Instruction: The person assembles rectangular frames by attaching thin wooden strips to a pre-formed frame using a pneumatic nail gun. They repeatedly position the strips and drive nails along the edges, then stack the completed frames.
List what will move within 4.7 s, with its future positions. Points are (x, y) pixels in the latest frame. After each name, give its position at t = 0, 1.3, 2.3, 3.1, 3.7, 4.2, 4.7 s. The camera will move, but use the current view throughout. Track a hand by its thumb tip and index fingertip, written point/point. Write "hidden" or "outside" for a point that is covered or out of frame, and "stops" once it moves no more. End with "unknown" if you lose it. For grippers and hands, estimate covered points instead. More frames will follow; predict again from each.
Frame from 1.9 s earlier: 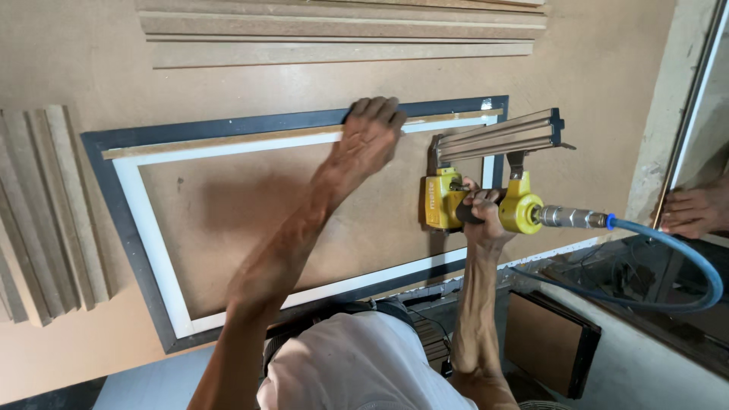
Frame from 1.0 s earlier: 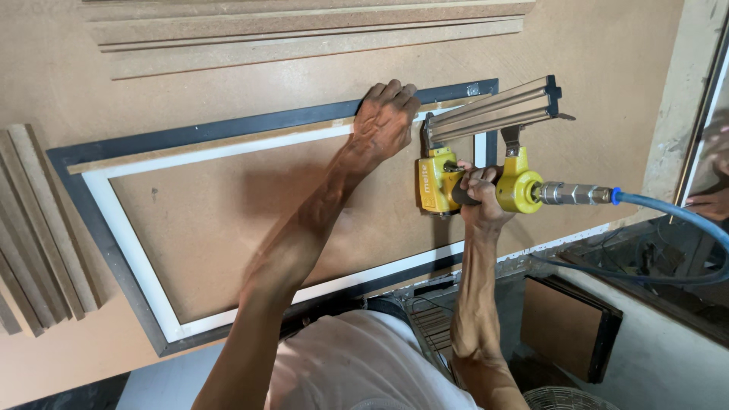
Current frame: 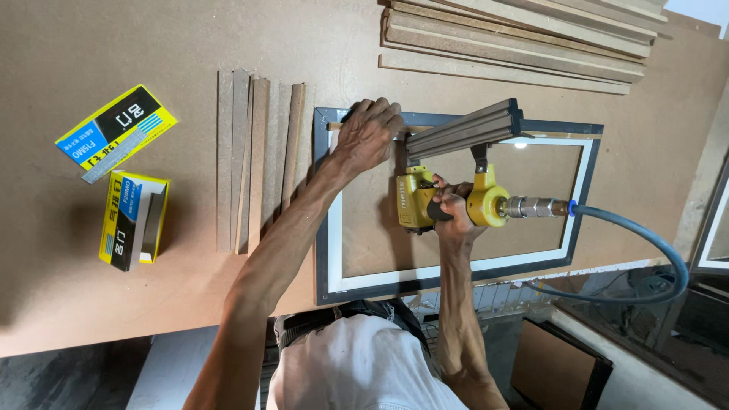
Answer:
yellow pneumatic nail gun: (453, 177) (436, 157) (440, 147) (385, 116) (392, 133) (381, 186) (387, 183)
long wooden strip: (461, 131) (448, 102) stops
short wooden strip: (293, 159) (293, 189) (293, 188) (314, 179) (318, 180) (315, 191) (314, 189)
left hand: (384, 131)/(395, 124) (310, 193)/(296, 188) (303, 177)/(296, 169) (323, 182)/(313, 175) (321, 183)/(312, 175) (319, 227)/(310, 221) (319, 229)/(308, 224)
right hand: (449, 196)/(458, 193) (439, 174)/(446, 164) (452, 162)/(458, 154) (408, 135)/(417, 129) (420, 154)/(425, 152) (412, 202)/(417, 202) (420, 200)/(423, 199)

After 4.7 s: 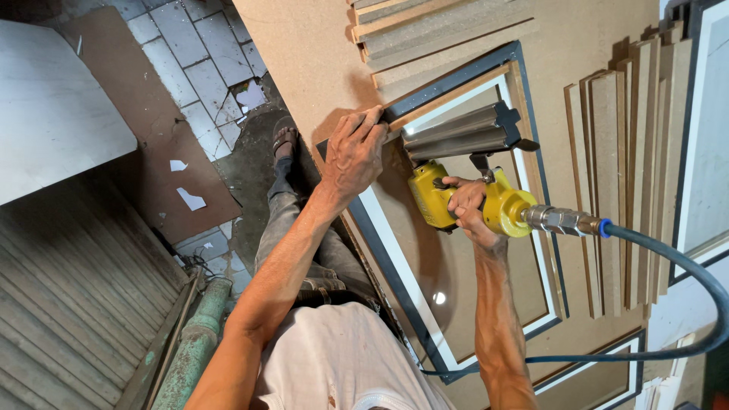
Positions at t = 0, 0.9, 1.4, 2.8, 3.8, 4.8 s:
yellow pneumatic nail gun: (465, 173) (467, 392) (474, 394) (469, 409) outside (517, 348)
black and white glazed frame: (450, 214) (535, 162) hidden (468, 249) stops
long wooden strip: (538, 188) (602, 216) hidden (395, 293) stops
short wooden strip: (416, 112) hidden hidden (510, 358) stops
long wooden strip: hidden hidden hidden (546, 226) (520, 221) (504, 207)
left hand: (374, 138)/(377, 123) (563, 89)/(604, 53) unknown
right hand: (463, 213)/(471, 213) (456, 393)/(463, 401) (467, 391)/(481, 398) outside outside (506, 353)/(509, 359)

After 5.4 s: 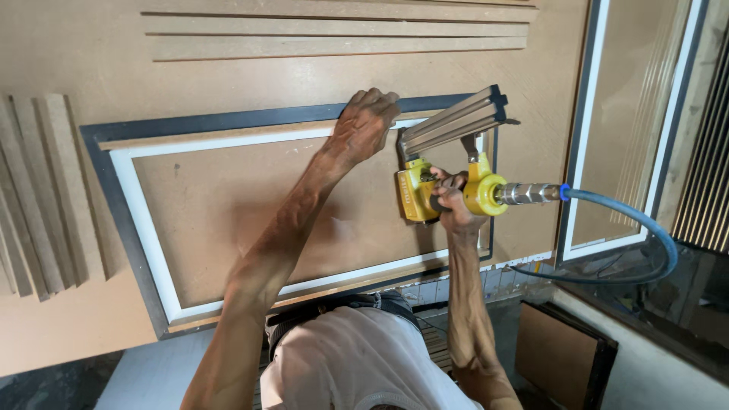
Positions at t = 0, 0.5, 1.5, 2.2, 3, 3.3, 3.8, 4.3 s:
yellow pneumatic nail gun: (449, 169) (423, 162) (303, 174) (363, 172) (300, 151) (303, 149) (322, 142) (258, 120)
long wooden strip: (298, 126) (297, 122) (312, 120) (291, 100) stops
short wooden strip: (75, 188) (75, 188) (75, 188) (68, 191) (96, 240) (111, 236) (120, 228) (122, 225)
left hand: (382, 119)/(389, 112) (335, 121)/(338, 118) (231, 132)/(240, 124) (164, 155)/(149, 128) (115, 209)/(88, 198) (126, 201)/(100, 190) (143, 200)/(127, 192) (154, 190)/(138, 183)
right hand: (446, 191)/(458, 180) (417, 181)/(430, 171) (304, 197)/(314, 185) (365, 187)/(376, 174) (309, 164)/(315, 161) (313, 163)/(318, 158) (338, 160)/(337, 148) (289, 140)/(280, 128)

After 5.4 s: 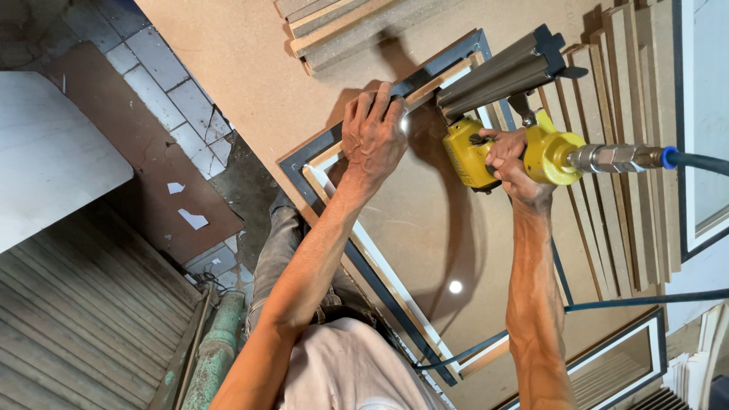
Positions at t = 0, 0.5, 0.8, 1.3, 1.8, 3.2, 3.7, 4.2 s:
yellow pneumatic nail gun: (501, 125) (478, 147) (430, 172) (437, 169) (487, 330) hidden hidden (488, 370)
short wooden strip: (390, 112) (391, 108) (393, 109) (391, 108) (355, 81) hidden hidden hidden
left hand: (394, 113)/(397, 98) (385, 116)/(391, 100) (347, 143)/(347, 129) (348, 140)/(349, 128) (333, 123)/(330, 86) unknown
right hand: (502, 160)/(512, 154) (477, 184)/(486, 188) (431, 204)/(440, 213) (437, 211)/(443, 213) (471, 345)/(484, 350) unknown

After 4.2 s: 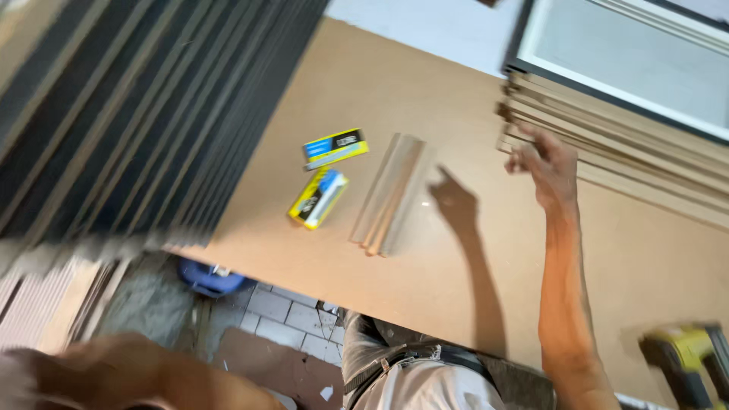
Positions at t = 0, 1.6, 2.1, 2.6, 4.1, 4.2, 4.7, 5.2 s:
yellow pneumatic nail gun: (686, 362) (686, 362) (686, 362) (686, 362) outside outside outside outside
black and white glazed frame: hidden outside (481, 248) (546, 268) (558, 275) stops
long wooden strip: hidden (611, 193) (611, 193) (611, 193) (586, 205) (590, 203) (564, 226) (567, 223)
right hand: (523, 147)/(525, 129) outside (581, 349)/(581, 310) (644, 352)/(653, 328) outside outside outside outside

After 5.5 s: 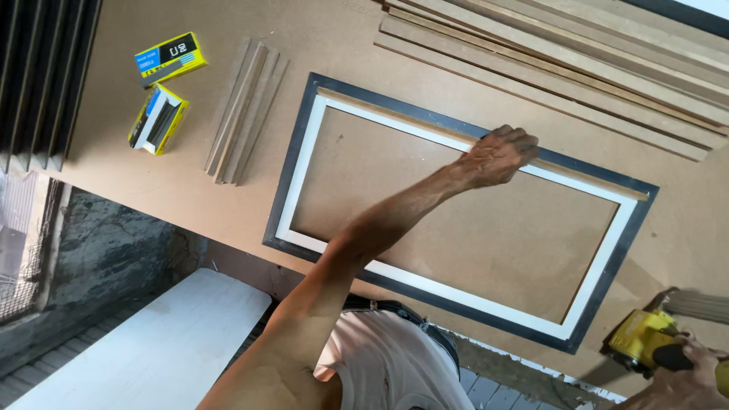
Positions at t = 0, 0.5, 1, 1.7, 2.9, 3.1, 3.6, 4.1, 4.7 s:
yellow pneumatic nail gun: (672, 342) (661, 299) (656, 258) (641, 239) (471, 187) (409, 160) (369, 139) (388, 164) (424, 176)
long wooden strip: (478, 141) (476, 145) (449, 149) (439, 152) (467, 146) (470, 145) (478, 150) (467, 138) (478, 131)
short wooden strip: hidden hidden hidden hidden hidden hidden (286, 129) (286, 129) (242, 108)
left hand: (524, 154)/(544, 148) (526, 154)/(545, 149) (524, 169)/(532, 164) (519, 172)/(526, 168) (450, 133)/(467, 135) (393, 114)/(400, 116) (395, 124)/(409, 122) (373, 111)/(383, 101) (265, 112)/(251, 100)
right hand: (703, 342)/outside (672, 328)/(689, 328) (619, 293)/(635, 291) (612, 281)/(633, 279) (485, 227)/(504, 217) (439, 206)/(454, 196) (427, 205)/(443, 197) (463, 209)/(475, 201) (445, 169)/(456, 162)

